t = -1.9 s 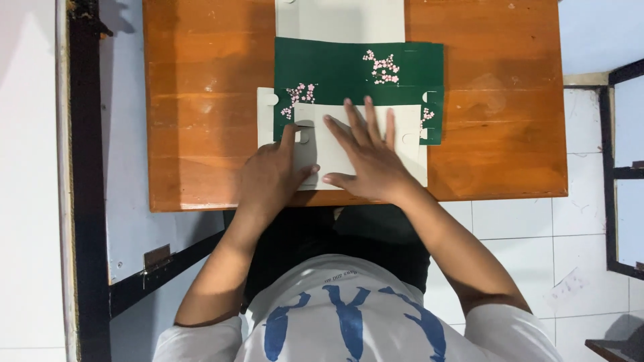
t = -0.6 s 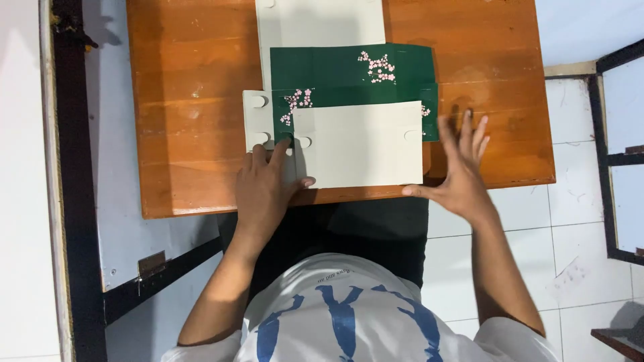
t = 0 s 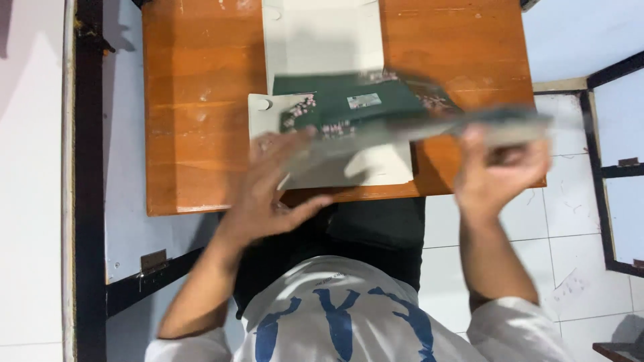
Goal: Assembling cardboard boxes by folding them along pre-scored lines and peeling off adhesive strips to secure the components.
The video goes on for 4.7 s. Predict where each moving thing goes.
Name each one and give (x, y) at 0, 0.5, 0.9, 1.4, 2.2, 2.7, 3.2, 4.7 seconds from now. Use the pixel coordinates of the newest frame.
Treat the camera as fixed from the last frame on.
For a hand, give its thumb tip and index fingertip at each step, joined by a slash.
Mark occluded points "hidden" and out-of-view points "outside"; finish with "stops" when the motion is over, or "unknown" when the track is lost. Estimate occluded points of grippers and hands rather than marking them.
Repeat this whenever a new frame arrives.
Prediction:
green and white floral cardboard box: (387, 116) (345, 76) (323, 90) (324, 86) (305, 46) (304, 46) (318, 46) (312, 147)
left hand: (329, 199)/(320, 148) (280, 35)/(255, 48) (278, 110)/(290, 87) (312, 108)/(310, 119) (281, 71)/(253, 41) (287, 82)/(255, 44) (293, 83)/(258, 43) (236, 129)/(241, 130)

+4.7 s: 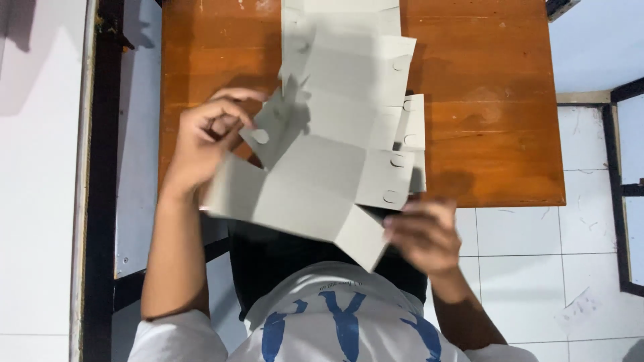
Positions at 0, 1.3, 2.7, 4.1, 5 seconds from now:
green and white floral cardboard box: (327, 151) (250, 151) (284, 97) (290, 90) (291, 85)
stack of flat cardboard box blanks: (402, 111) (373, 96) (498, 96) stops
left hand: (252, 129)/(256, 130) (178, 142)/(160, 148) (341, 173)/(313, 127) (218, 151)/(215, 149) (279, 161)/(284, 151)
right hand: (389, 237)/(390, 245) (428, 110)/(430, 104) (377, 202)/(377, 173) (300, 159)/(289, 157) (324, 126)/(319, 125)

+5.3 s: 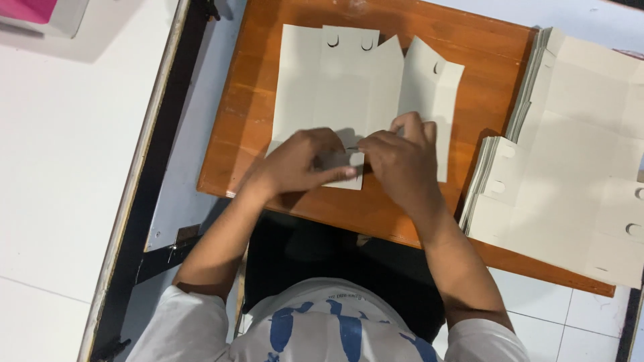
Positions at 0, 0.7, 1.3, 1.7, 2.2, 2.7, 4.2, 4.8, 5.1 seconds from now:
green and white floral cardboard box: (367, 101) (364, 97) (355, 71) (370, 77) (359, 82) (355, 90) (379, 107) (366, 110) (363, 109)
left hand: (354, 178)/(352, 157) (343, 145)/(357, 149) (345, 113)/(351, 111) (361, 118)/(365, 114) (366, 131)/(382, 123) (308, 173)/(356, 131) (332, 159)/(344, 155) (331, 159)/(338, 156) (333, 163)/(339, 162)
right hand: (363, 144)/(361, 147) (351, 175)/(349, 176) (348, 145)/(348, 147) (383, 125)/(377, 150) (381, 132)/(379, 148) (381, 144)/(394, 148) (343, 161)/(351, 174) (342, 167)/(350, 183) (340, 165)/(346, 178)

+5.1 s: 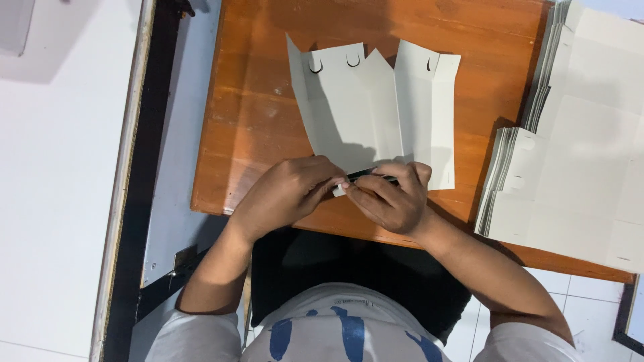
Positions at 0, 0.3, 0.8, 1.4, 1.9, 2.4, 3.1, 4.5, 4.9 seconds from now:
green and white floral cardboard box: (370, 116) (366, 115) (365, 113) (367, 117) (371, 124) (369, 123) (367, 125) (361, 128) (363, 117)
left hand: (341, 180)/(348, 178) (344, 206)/(346, 183) (342, 188)/(344, 182) (369, 192)/(371, 179) (373, 195)/(372, 212) (367, 192)/(368, 206) (367, 203)/(348, 200) (366, 217)/(372, 213) (384, 176)/(393, 163)
right hand: (348, 179)/(355, 193) (352, 179)/(360, 168) (364, 177)/(370, 181) (381, 179)/(376, 179) (384, 193)/(403, 206) (387, 194)/(391, 206) (385, 191)/(385, 202) (385, 201)/(384, 211) (392, 184)/(406, 161)

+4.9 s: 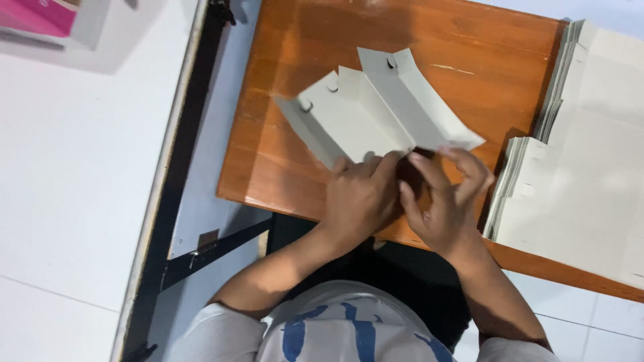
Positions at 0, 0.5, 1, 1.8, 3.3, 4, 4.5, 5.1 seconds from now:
green and white floral cardboard box: (374, 116) (396, 129) (365, 143) (389, 121) (393, 105) (411, 132) (406, 142) (397, 145)
left hand: (391, 170)/(399, 159) (327, 113)/(349, 90) (332, 180)/(345, 173) (389, 157)/(391, 150) (408, 153)/(408, 153) (379, 171)/(392, 165) (385, 184)/(406, 185) (418, 195)/(426, 187)
right hand: (398, 179)/(411, 156) (422, 179)/(417, 167) (463, 156)/(453, 133) (420, 151)/(411, 166) (414, 149)/(416, 161) (435, 245)/(452, 195) (463, 223)/(460, 220) (427, 209)/(432, 183)

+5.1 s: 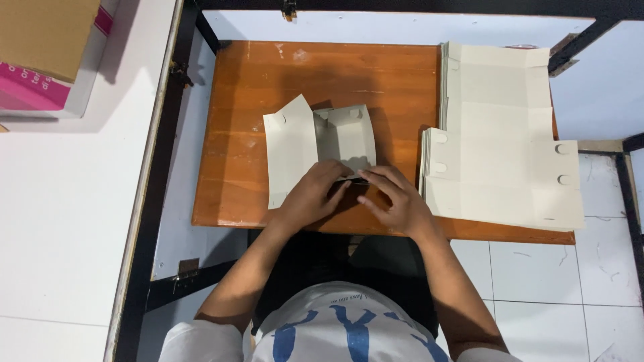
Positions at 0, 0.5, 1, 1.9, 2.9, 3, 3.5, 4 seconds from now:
green and white floral cardboard box: (324, 149) (327, 146) (326, 152) (326, 159) (324, 161) (320, 162) (321, 160) (332, 138)
left hand: (349, 184)/(353, 177) (353, 179)/(358, 178) (346, 192)/(362, 191) (361, 186)/(358, 193) (366, 191)/(371, 191) (372, 203)/(376, 195) (347, 205)/(350, 201) (278, 172)/(286, 167)
right hand: (361, 195)/(356, 172) (366, 183)/(369, 184) (364, 197)/(359, 201) (371, 203)/(369, 210) (377, 182)/(378, 182) (376, 191)/(380, 176) (357, 204)/(360, 186) (373, 186)/(380, 168)

